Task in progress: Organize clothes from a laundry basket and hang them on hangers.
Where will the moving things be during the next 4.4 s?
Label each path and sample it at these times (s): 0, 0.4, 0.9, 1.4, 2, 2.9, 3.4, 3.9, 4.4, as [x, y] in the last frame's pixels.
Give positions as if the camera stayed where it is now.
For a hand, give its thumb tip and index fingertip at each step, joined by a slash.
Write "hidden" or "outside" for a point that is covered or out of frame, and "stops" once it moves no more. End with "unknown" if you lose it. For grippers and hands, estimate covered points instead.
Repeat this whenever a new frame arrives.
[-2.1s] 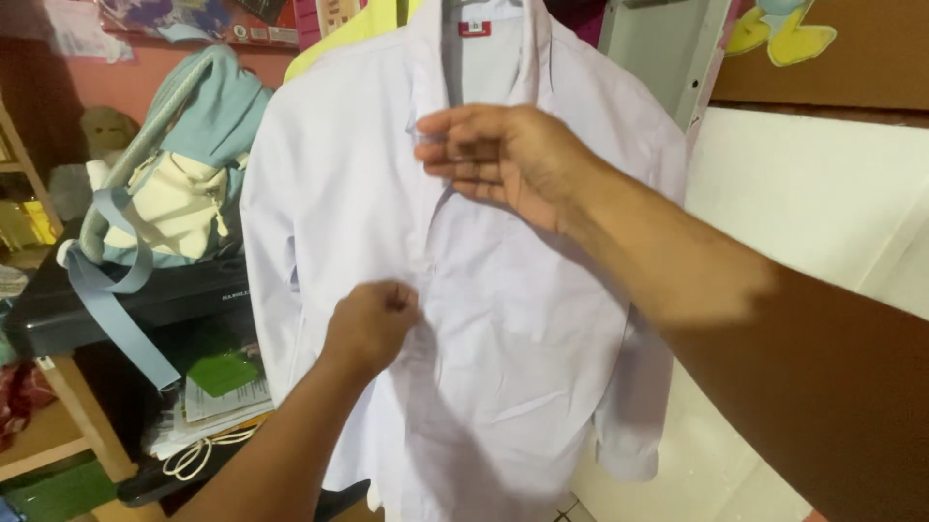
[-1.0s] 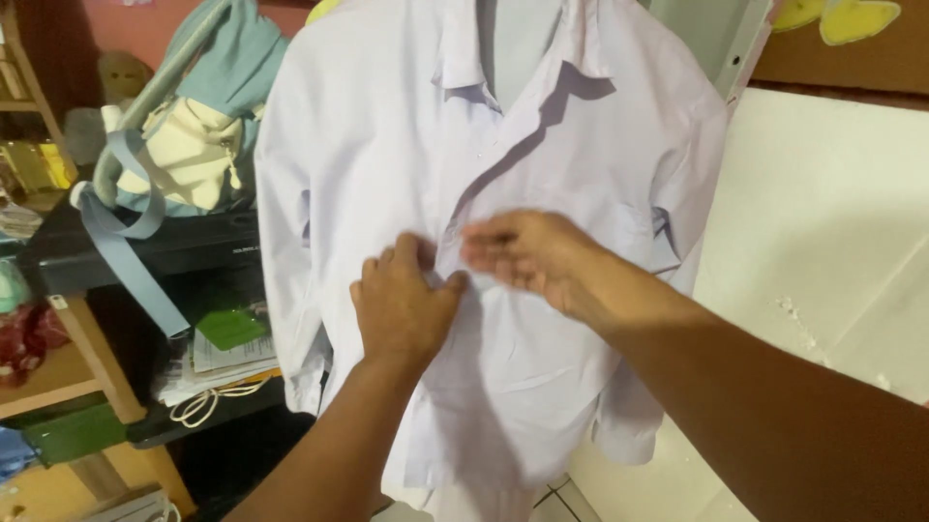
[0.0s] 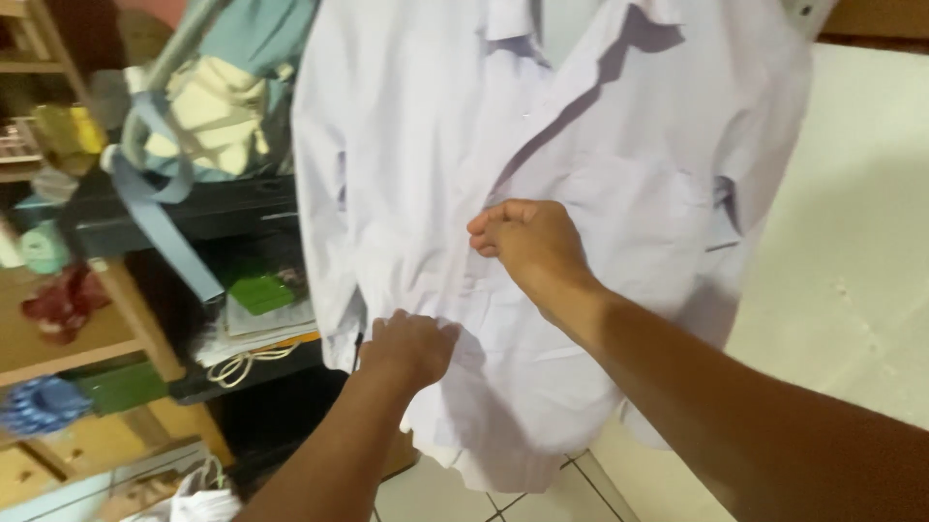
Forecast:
left hand: [454, 325]/[439, 333] [311, 407]/[290, 413] outside outside outside outside outside outside outside
right hand: [489, 228]/[472, 232] [334, 280]/[314, 289] [139, 451]/[139, 455] outside outside/[231, 495] outside outside outside outside

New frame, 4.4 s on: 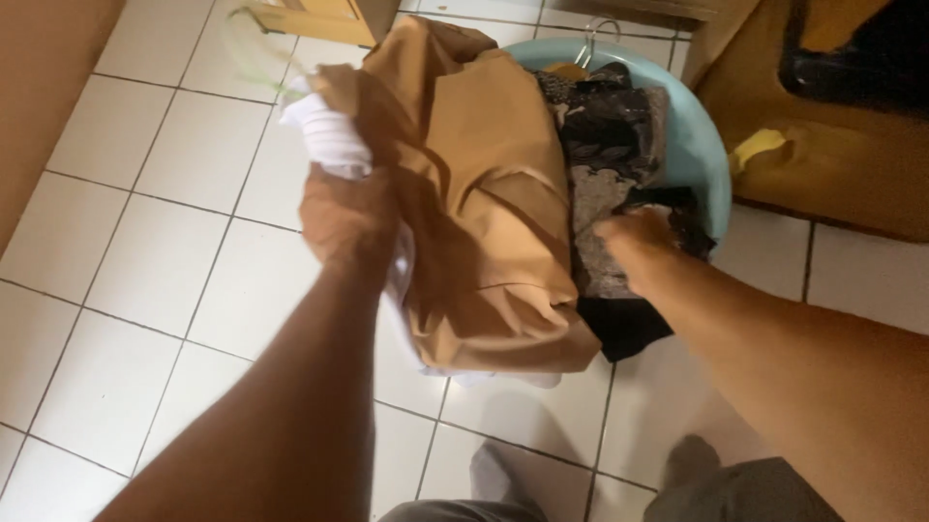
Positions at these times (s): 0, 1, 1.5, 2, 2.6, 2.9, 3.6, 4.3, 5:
bunch of white and tan clothes on hangers: [428, 210] [494, 211] [451, 229] hidden hidden hidden hidden hidden [444, 255]
black and beige batik shirt: [624, 196] [615, 203] [601, 222] [585, 191] hidden hidden outside hidden [801, 160]
left hand: [383, 175]/[340, 171] [468, 208]/[425, 193] [425, 215]/[387, 187] [489, 39]/[436, 26] unknown
right hand: [580, 228]/[596, 222] [599, 219]/[650, 233] [581, 232]/[589, 238] [564, 156]/[562, 155] unknown

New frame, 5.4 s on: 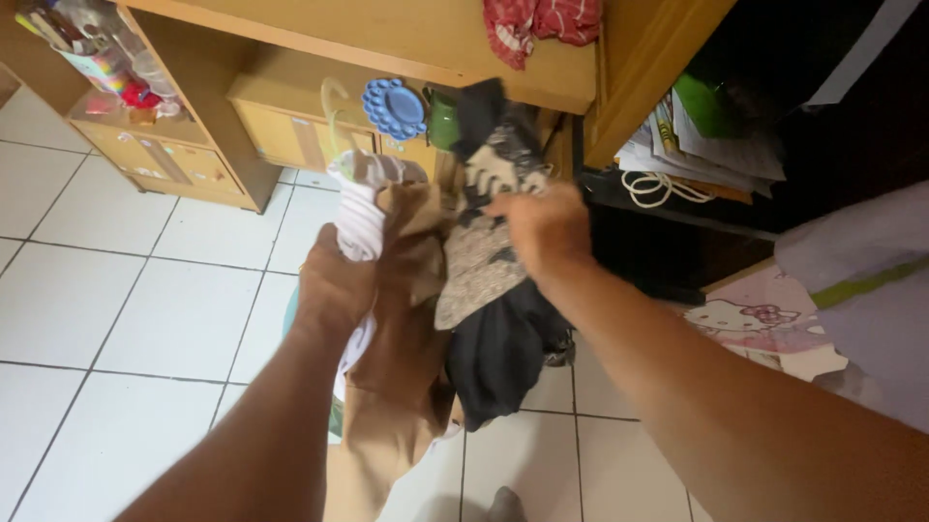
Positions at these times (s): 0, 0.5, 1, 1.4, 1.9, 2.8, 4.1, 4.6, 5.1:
bunch of white and tan clothes on hangers: [385, 319] [316, 262] stops
black and beige batik shirt: [496, 276] [450, 279] [395, 262] [394, 253] [400, 274] [445, 315] [430, 319] [424, 302] [422, 282]
wooden hanger with metal hook: hidden hidden hidden hidden hidden hidden hidden [369, 210] [496, 284]
left hand: [364, 259]/[358, 247] [427, 229]/[419, 236] [314, 160]/[326, 181] [301, 122]/[342, 138] [332, 169]/[325, 177] [392, 255]/[378, 225] [375, 256]/[352, 223] [381, 234]/[348, 210] [386, 221]/[374, 209]
right hand: [494, 206]/[516, 211] [442, 237]/[463, 208] [468, 222]/[459, 220] [394, 226]/[383, 210] [432, 211]/[425, 215] [444, 232]/[448, 218] [444, 241]/[458, 233] [463, 227]/[471, 226] [478, 248]/[480, 254]

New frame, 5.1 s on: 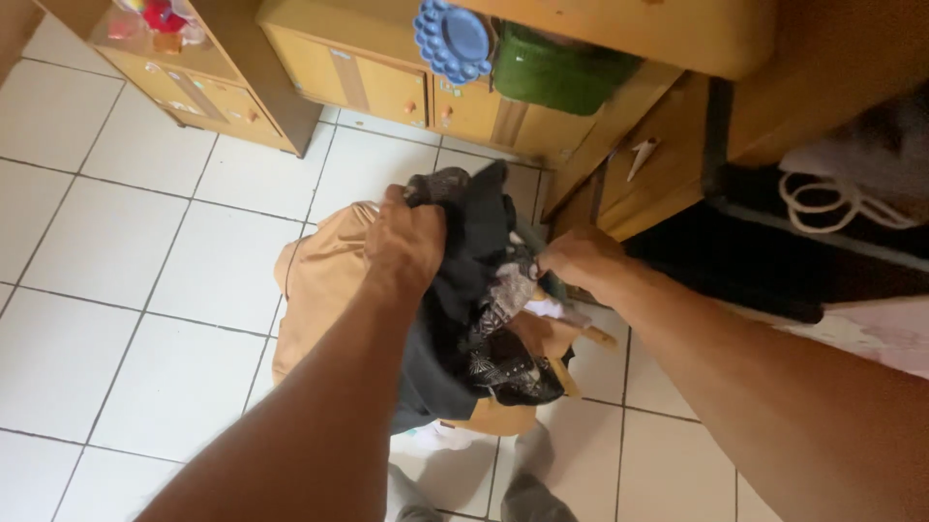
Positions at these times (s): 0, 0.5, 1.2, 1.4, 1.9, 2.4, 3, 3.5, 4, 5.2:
black and beige batik shirt: [464, 304] [459, 316] [457, 258] [473, 252] [717, 229] outside hidden outside hidden hidden
wooden hanger with metal hook: [559, 312] [458, 155] outside outside hidden hidden hidden hidden hidden hidden
left hand: [424, 223]/[410, 205] [437, 184]/[430, 196] outside outside unknown
right hand: [539, 264]/[540, 270] [518, 126]/[524, 153] outside unknown

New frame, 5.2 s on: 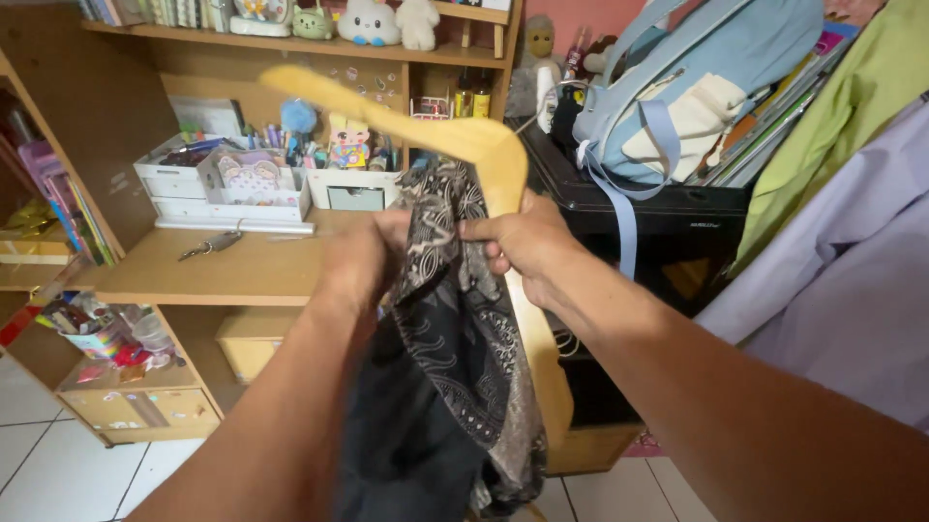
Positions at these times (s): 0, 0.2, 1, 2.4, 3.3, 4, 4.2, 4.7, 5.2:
pale lavender button-up shirt on a hanger: [842, 290] [842, 290] [842, 290] [842, 290] [842, 290] [842, 290] [842, 290] outside outside
black and beige batik shirt: [443, 355] [456, 345] [458, 350] [511, 355] outside outside outside outside outside
wooden hanger with metal hook: [486, 149] [499, 120] [595, 152] [559, 149] outside outside outside outside outside
left hand: [395, 237]/[418, 212] [408, 345]/[414, 313] [366, 248]/[372, 245] [460, 219]/[495, 223] outside outside outside outside outside
right hand: [460, 231]/[474, 209] [474, 201]/[488, 183] [554, 220]/[571, 208] [551, 220]/[569, 202] outside outside outside outside outside

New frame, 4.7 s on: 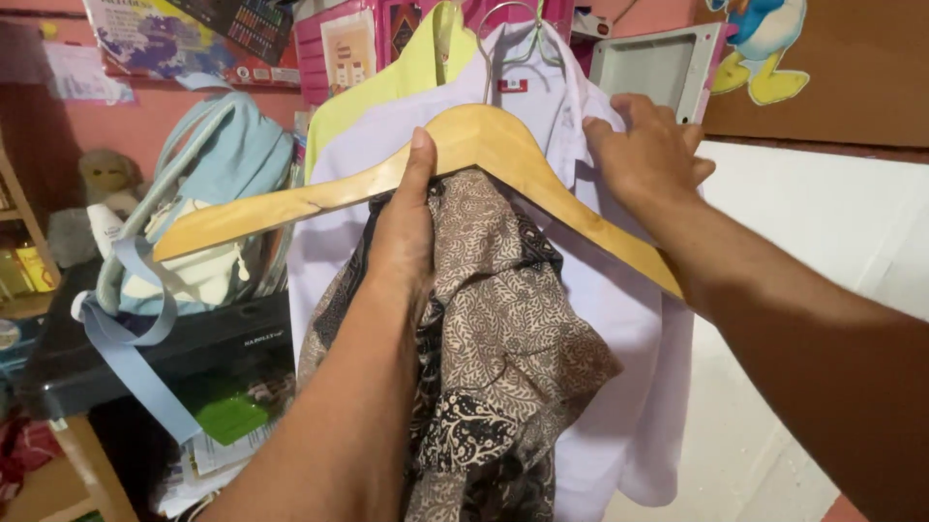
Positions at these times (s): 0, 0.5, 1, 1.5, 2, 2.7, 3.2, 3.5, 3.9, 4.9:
pale lavender button-up shirt on a hanger: [566, 283] [557, 310] [473, 397] hidden hidden hidden hidden hidden hidden hidden
black and beige batik shirt: [486, 348] [486, 397] outside outside outside outside [566, 481] [664, 447] [723, 486] outside
wooden hanger with metal hook: [475, 138] [473, 166] [434, 202] [692, 410] [475, 253] [415, 211] [412, 95] [570, 132] [653, 206] outside
left hand: [415, 131]/[463, 141] [411, 164]/[445, 187] [323, 197]/[419, 202] [423, 452]/[576, 336] [338, 265]/[410, 268] [283, 199]/[380, 237] [367, 20]/[445, 66] [621, 100]/[550, 128] [697, 186]/[628, 188] outside/[816, 475]
right hand: [589, 127]/[620, 103] [589, 137]/[610, 104] [590, 188]/[611, 149] [624, 279]/[605, 252] [737, 243]/[689, 343] [642, 367]/[630, 380] [637, 205]/[625, 234] [731, 147]/[700, 201] [744, 279]/[709, 295] [849, 329]/[816, 294]

